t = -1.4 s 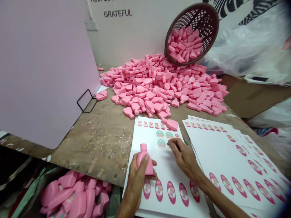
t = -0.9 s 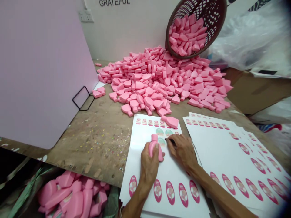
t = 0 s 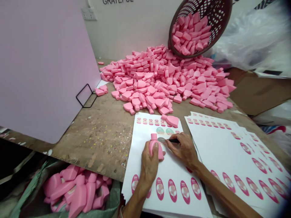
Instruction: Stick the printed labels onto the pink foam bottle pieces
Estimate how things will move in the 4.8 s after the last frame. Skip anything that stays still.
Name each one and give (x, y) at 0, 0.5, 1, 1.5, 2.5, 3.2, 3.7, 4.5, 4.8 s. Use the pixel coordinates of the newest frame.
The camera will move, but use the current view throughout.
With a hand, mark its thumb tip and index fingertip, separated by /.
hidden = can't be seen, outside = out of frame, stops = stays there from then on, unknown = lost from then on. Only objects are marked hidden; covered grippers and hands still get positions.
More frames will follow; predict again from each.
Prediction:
pink foam bottle piece: (156, 148) (152, 149) (148, 150) (146, 151) (140, 162) (116, 142) stops
pink foam bottle piece: (171, 121) (171, 121) (171, 121) (171, 121) (171, 121) (160, 142) (166, 145) (168, 145) (166, 144)
black craft knife: (174, 141) (171, 147) (165, 148) (162, 149) (161, 139) (174, 149) (185, 140) (187, 143) (191, 139)
pale green printed label: (162, 140) (156, 149) (150, 151) (147, 152) (140, 163) (116, 142) stops
pale green printed label: (172, 141) (172, 141) (172, 141) (172, 141) (172, 141) (172, 141) (172, 141) (177, 142) (182, 136)
left hand: (158, 141)/(159, 144) (141, 140)/(153, 141) (138, 140)/(152, 142) (134, 140)/(149, 141) (143, 159)/(144, 153) (155, 147)/(153, 143) (171, 140)/(169, 146) (171, 138)/(170, 144) (161, 135)/(168, 140)
right hand: (167, 140)/(171, 141) (161, 144)/(158, 142) (155, 147)/(153, 144) (152, 147)/(150, 145) (150, 141)/(153, 130) (162, 152)/(167, 144) (180, 138)/(181, 138) (178, 142)/(183, 142) (186, 136)/(187, 138)

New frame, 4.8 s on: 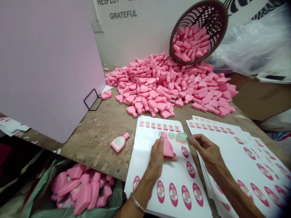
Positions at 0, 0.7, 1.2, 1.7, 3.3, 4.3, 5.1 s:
pink foam bottle piece: (167, 147) (157, 151) (155, 152) (154, 152) (153, 155) (123, 146) (123, 146)
pink foam bottle piece: hidden hidden hidden hidden hidden (159, 147) (157, 138)
black craft knife: (191, 141) (173, 152) (171, 152) (170, 151) (163, 148) (172, 157) (171, 136)
pale green printed label: (182, 138) (158, 153) (156, 155) (155, 155) (154, 156) (123, 146) (123, 146)
left hand: (162, 136)/(168, 142) (147, 141)/(161, 143) (144, 141)/(160, 142) (144, 141)/(160, 144) (146, 146)/(157, 146) (161, 144)/(161, 144) (162, 131)/(159, 135)
right hand: (186, 138)/(187, 140) (165, 149)/(162, 147) (162, 150)/(159, 146) (161, 150)/(159, 147) (151, 151)/(155, 137) (164, 158)/(164, 152) (168, 134)/(169, 136)

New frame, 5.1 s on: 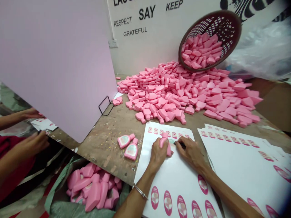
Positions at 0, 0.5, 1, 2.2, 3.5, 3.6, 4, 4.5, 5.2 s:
pink foam bottle piece: (165, 145) (166, 145) (166, 144) (165, 144) (164, 146) (164, 146) (164, 146) (166, 161) (107, 145)
black craft knife: (181, 144) (183, 143) (184, 142) (183, 142) (181, 148) (181, 148) (181, 147) (179, 146) (164, 125)
pale green printed label: (172, 142) (172, 142) (172, 142) (174, 142) (165, 148) (165, 148) (165, 147) (168, 163) (107, 143)
left hand: (170, 138)/(168, 142) (170, 139)/(168, 143) (170, 139)/(168, 143) (170, 139)/(168, 143) (154, 134)/(170, 141) (153, 134)/(170, 142) (171, 145)/(172, 142) (178, 173)/(176, 157) (132, 140)/(129, 129)
right hand: (178, 142)/(179, 145) (180, 141)/(181, 145) (180, 140)/(181, 142) (176, 141)/(180, 142) (172, 146)/(169, 143) (173, 146)/(170, 144) (173, 146)/(169, 142) (168, 149)/(170, 135) (157, 127)/(162, 131)

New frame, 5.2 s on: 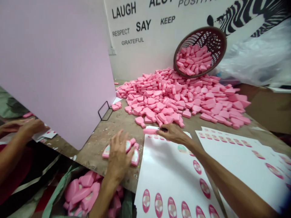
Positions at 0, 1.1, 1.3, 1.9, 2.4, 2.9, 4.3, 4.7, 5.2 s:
pink foam bottle piece: (151, 131) (179, 148) (179, 149) (177, 148) (170, 154) (168, 155) (167, 156) (166, 157) (160, 169)
black craft knife: (164, 130) (193, 146) (195, 148) (200, 149) (189, 155) (187, 158) (185, 158) (185, 151) (181, 151)
pale green printed label: (182, 149) (182, 149) (182, 149) (185, 147) (170, 152) (168, 155) (168, 156) (166, 157) (162, 168)
left hand: (134, 146)/(130, 135) (185, 144)/(181, 147) (185, 144)/(181, 148) (182, 142)/(179, 145) (160, 142)/(173, 147) (156, 143)/(172, 147) (158, 144)/(171, 148) (173, 160)/(171, 154) (168, 174)/(166, 162)
right hand: (157, 131)/(162, 135) (190, 146)/(190, 148) (189, 146)/(190, 149) (191, 146)/(196, 149) (177, 150)/(173, 147) (175, 152)/(171, 148) (173, 152)/(170, 149) (176, 151)/(177, 142) (172, 148)/(173, 143)

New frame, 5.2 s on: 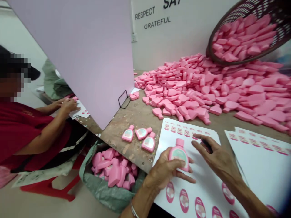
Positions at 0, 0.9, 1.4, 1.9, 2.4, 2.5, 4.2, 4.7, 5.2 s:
pink foam bottle piece: (142, 133) (142, 133) (142, 133) (142, 133) (139, 134) (132, 141) hidden hidden hidden
pink foam bottle piece: (149, 143) (149, 143) (149, 143) (149, 143) (146, 141) (141, 147) hidden hidden hidden
pink foam bottle piece: (128, 134) (128, 134) (128, 134) (128, 134) (127, 136) (120, 147) hidden hidden hidden
pink foam bottle piece: (178, 157) (124, 128) (117, 127) (120, 121) (124, 126) (119, 135) hidden hidden hidden
black craft knife: (206, 145) (185, 148) (180, 149) (191, 148) stops
pale green printed label: (141, 133) (141, 133) (141, 133) (141, 133) (139, 133) (132, 141) hidden hidden hidden
pale green printed label: (149, 142) (149, 142) (149, 142) (149, 142) (147, 140) (141, 146) hidden hidden hidden
pale green printed label: (128, 134) (128, 134) (128, 134) (128, 134) (127, 135) (120, 147) hidden hidden hidden
green woven sack: (113, 174) (113, 174) (113, 174) (113, 174) (113, 174) (113, 174) outside outside (106, 204)
left hand: (188, 163)/(186, 153) (128, 128)/(128, 131) (108, 131)/(110, 130) (124, 124)/(123, 118) (124, 129)/(126, 127) (120, 138)/(121, 136) (107, 155)/(106, 150) (90, 155)/(89, 153) (93, 163)/(87, 155)
right hand: (193, 141)/(194, 136) (179, 149)/(182, 150) (184, 148)/(180, 144) (156, 151)/(155, 129) (142, 151)/(142, 128) (137, 156)/(135, 134) outside (132, 191)/(134, 189) (137, 189)/(139, 192)

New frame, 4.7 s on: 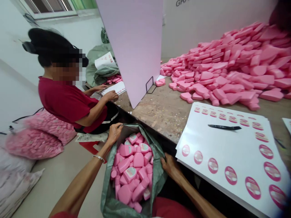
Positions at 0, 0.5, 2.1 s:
green woven sack: (133, 171) (140, 158) (140, 159)
left hand: (124, 126)/(123, 125) (127, 131)/(122, 126) (134, 130)/(133, 122)

